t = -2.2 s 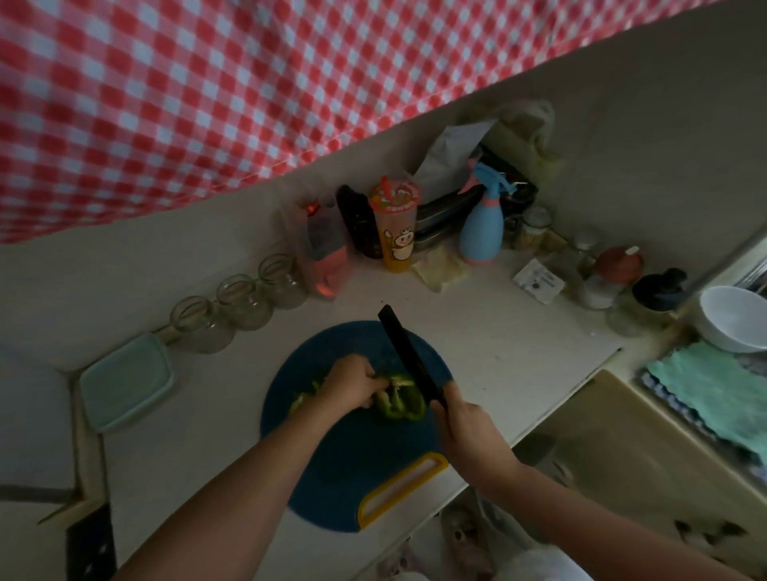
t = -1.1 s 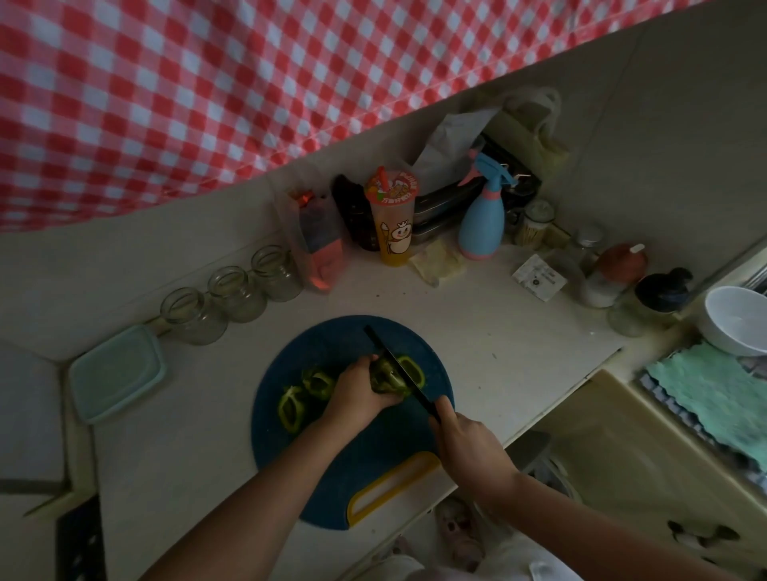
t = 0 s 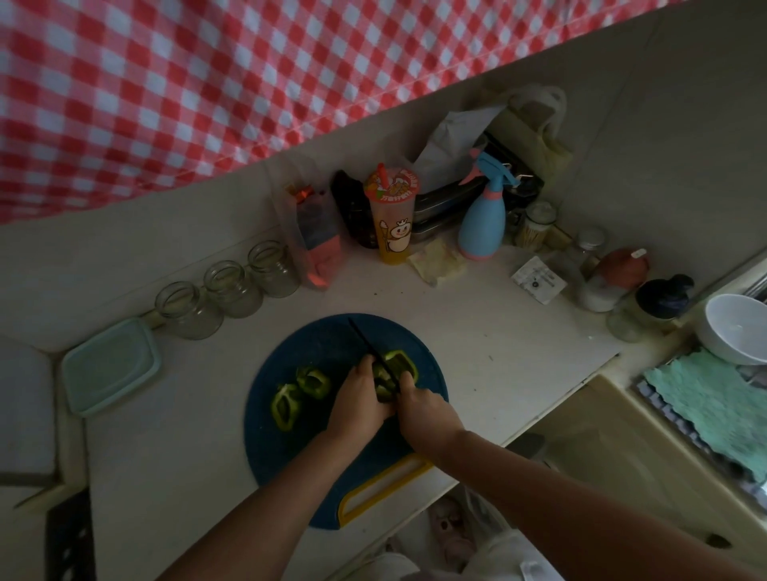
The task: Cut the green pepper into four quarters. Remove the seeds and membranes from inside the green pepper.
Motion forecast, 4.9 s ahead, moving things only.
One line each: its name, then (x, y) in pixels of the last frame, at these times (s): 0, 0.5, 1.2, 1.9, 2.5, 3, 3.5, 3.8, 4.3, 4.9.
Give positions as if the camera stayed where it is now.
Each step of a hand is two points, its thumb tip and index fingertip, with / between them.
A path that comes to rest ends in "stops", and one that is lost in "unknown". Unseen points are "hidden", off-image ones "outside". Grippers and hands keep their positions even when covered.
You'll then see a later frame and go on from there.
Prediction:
black kitchen knife: (376, 355) (381, 358) (448, 324) (445, 335) stops
green pepper quarter: (381, 381) (353, 372) (358, 368) (516, 390) (667, 465) (663, 475) (640, 473) (632, 473) (630, 472) (621, 465)
left hand: (403, 398)/(371, 352) (377, 393)/(350, 348) (374, 398)/(367, 341) (524, 436)/(536, 366) (689, 518)/(696, 446) (674, 517)/(666, 454) (654, 513)/(654, 454) (647, 512)/(649, 455) (639, 498)/(645, 455) (629, 497)/(641, 445)
right hand: (403, 401)/(401, 386) (405, 391)/(416, 388) (453, 344)/(464, 326) (564, 364)/(548, 352) (675, 482)/(689, 481) (674, 485)/(685, 495) (651, 478)/(657, 493) (651, 476)/(658, 496) (671, 478)/(673, 496) (642, 463)/(643, 478)

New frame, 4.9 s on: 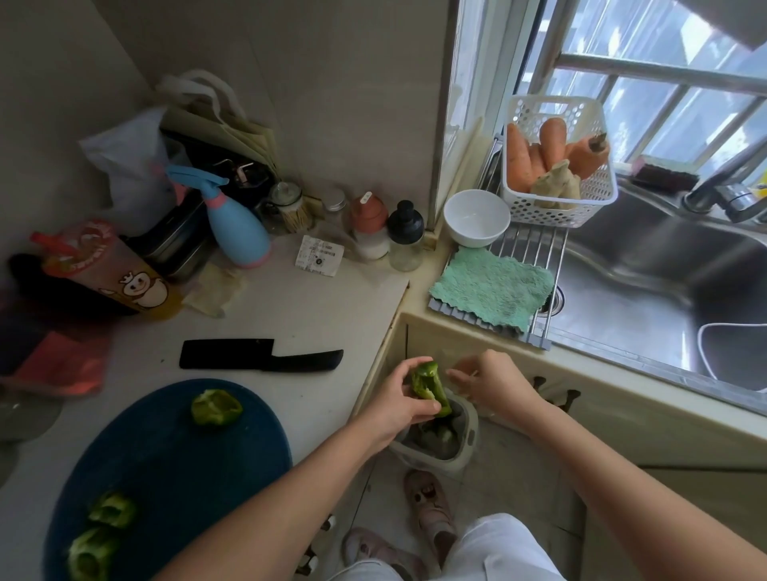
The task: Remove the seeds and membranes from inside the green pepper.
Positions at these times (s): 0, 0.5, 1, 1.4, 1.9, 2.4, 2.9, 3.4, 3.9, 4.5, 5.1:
green pepper quarter: (429, 388) (443, 391) (439, 386) (438, 390) (434, 374) (446, 369) (444, 370) (452, 371) (423, 373) (153, 415) (151, 423)
left hand: (443, 411)/(437, 361) (456, 410)/(462, 390) (450, 398)/(452, 375) (449, 407)/(446, 367) (446, 401)/(443, 352) (459, 399)/(453, 350) (458, 391)/(439, 350) (462, 397)/(449, 354) (434, 392)/(423, 350) (159, 425)/(149, 406) (132, 432)/(141, 422)
right hand: (446, 373)/(455, 383) (447, 376)/(452, 371) (434, 371)/(436, 365) (445, 371)/(436, 368) (450, 356)/(460, 378) (460, 399)/(463, 396) (470, 369)/(466, 365) (452, 376)/(453, 372) (436, 362)/(439, 361) (239, 391)/(235, 367) (204, 400)/(186, 392)

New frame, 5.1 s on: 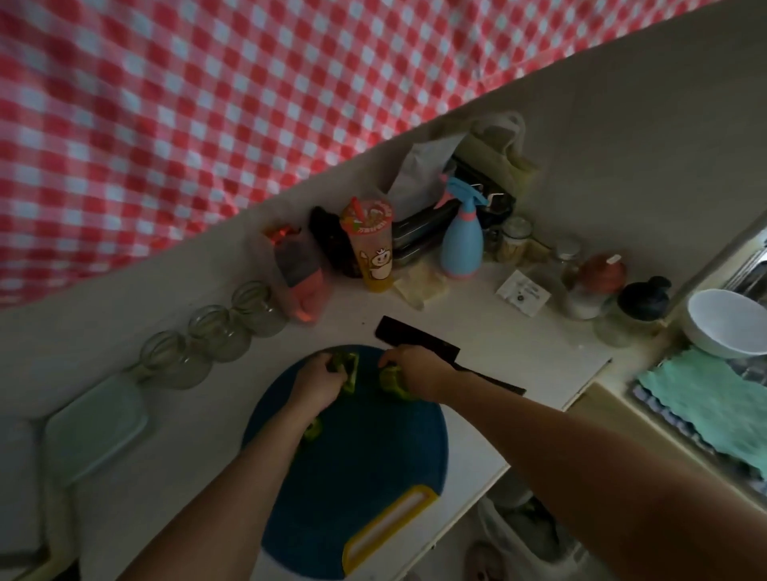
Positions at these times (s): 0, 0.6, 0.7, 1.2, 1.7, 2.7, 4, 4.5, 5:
green pepper quarter: (394, 381) (447, 372) (478, 384) (616, 457) (640, 458) (633, 449) (390, 402) stops
left hand: (342, 369)/(347, 365) (433, 351)/(449, 359) (471, 366)/(488, 362) (620, 436)/(640, 436) (633, 446)/(660, 435) (635, 441)/(662, 425) (386, 403)/(378, 373) (468, 448)/(480, 434) (350, 404)/(350, 376)
right hand: (398, 373)/(382, 359) (459, 363)/(450, 346) (487, 371)/(482, 349) (631, 433)/(637, 447) (690, 445)/(685, 439) (658, 480)/(647, 478) (520, 456)/(510, 453) (594, 497)/(584, 489) (452, 429)/(450, 415)

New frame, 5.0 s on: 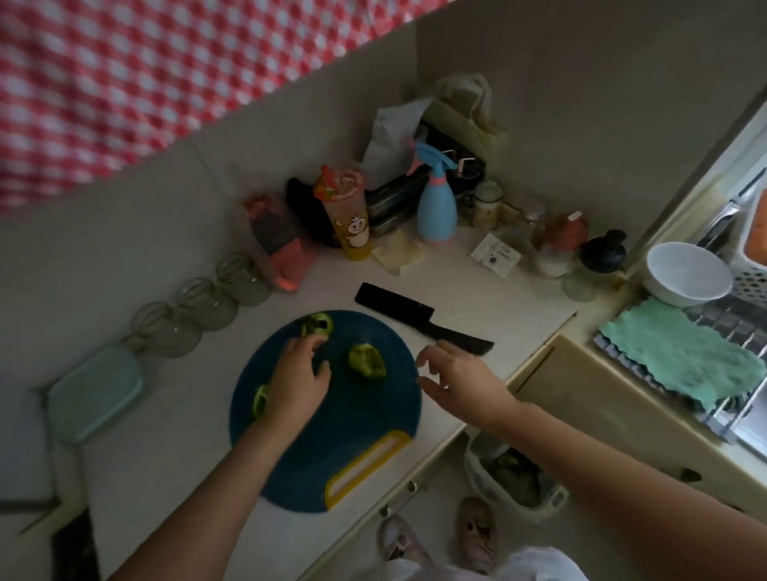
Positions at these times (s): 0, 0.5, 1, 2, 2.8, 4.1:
green pepper quarter: (288, 378) (288, 376) (401, 365) (574, 392) (607, 385) (614, 400)
left hand: (326, 359)/(325, 334) (307, 391)/(285, 359) (414, 395)/(412, 330) (571, 423)/(579, 383) (596, 409)/(608, 376) (625, 437)/(613, 395)
right hand: (417, 375)/(416, 364) (382, 386)/(383, 391) (400, 364)/(406, 354) (586, 393)/(579, 380) (623, 362)/(614, 360) (612, 409)/(614, 406)

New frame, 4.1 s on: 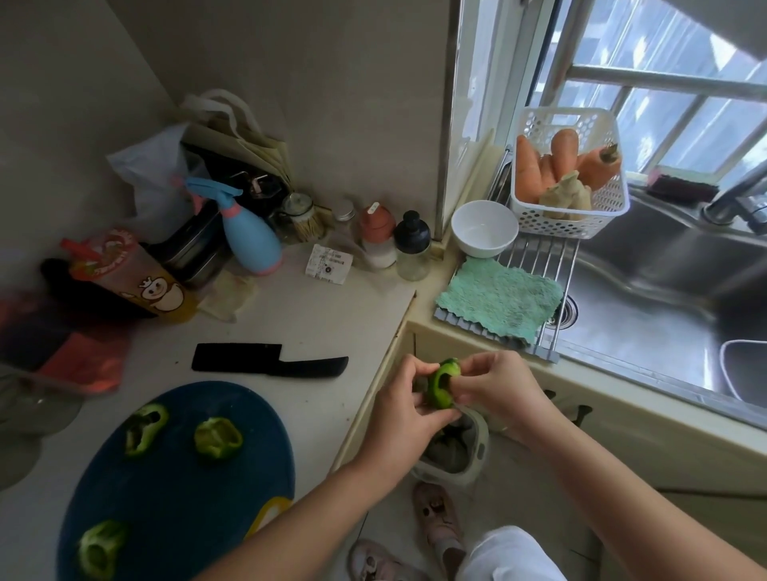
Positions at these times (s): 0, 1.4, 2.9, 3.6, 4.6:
green pepper quarter: (442, 383) (424, 387) (425, 411) (407, 403) (172, 465)
left hand: (461, 414)/(441, 378) (425, 395)/(429, 391) (438, 406)/(437, 408) (411, 395)/(414, 397) (155, 464)/(157, 455)
right hand: (449, 389)/(449, 385) (473, 388)/(456, 381) (443, 414)/(444, 408) (476, 409)/(471, 419) (232, 420)/(227, 421)

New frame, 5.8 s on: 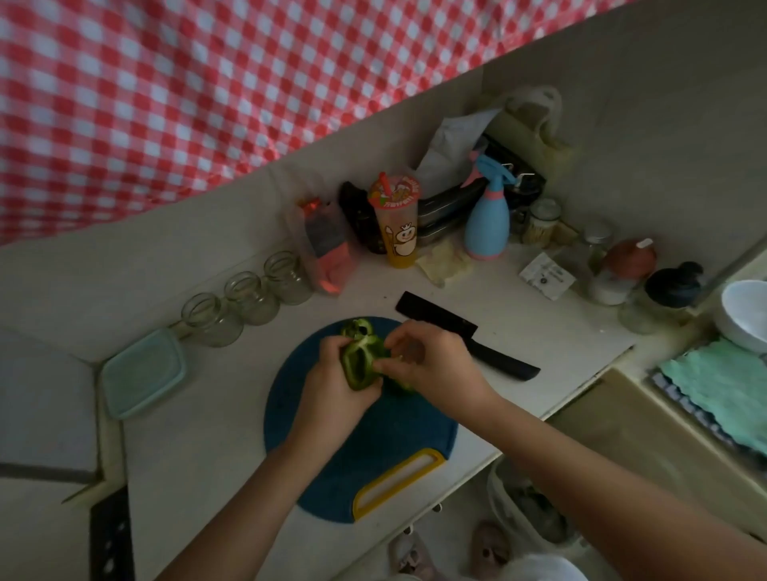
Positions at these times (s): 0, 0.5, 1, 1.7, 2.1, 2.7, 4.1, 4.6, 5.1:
green pepper quarter: (363, 362) (486, 357) (590, 389) (670, 443) (673, 441) (677, 437) (661, 433) (628, 434) (634, 436)
left hand: (384, 381)/(357, 343) (506, 381)/(505, 330) (609, 413)/(617, 377) (697, 477)/(734, 446) (696, 468)/(713, 439) (677, 454)/(707, 429) (676, 428)/(686, 425) (622, 415)/(645, 428) (628, 411)/(658, 427)
right hand: (375, 365)/(386, 349) (500, 354)/(502, 329) (607, 388)/(606, 385) (682, 455)/(679, 449) (694, 446)/(681, 428) (718, 449)/(707, 430) (699, 475)/(688, 473) (690, 501)/(658, 476) (688, 466)/(686, 446)

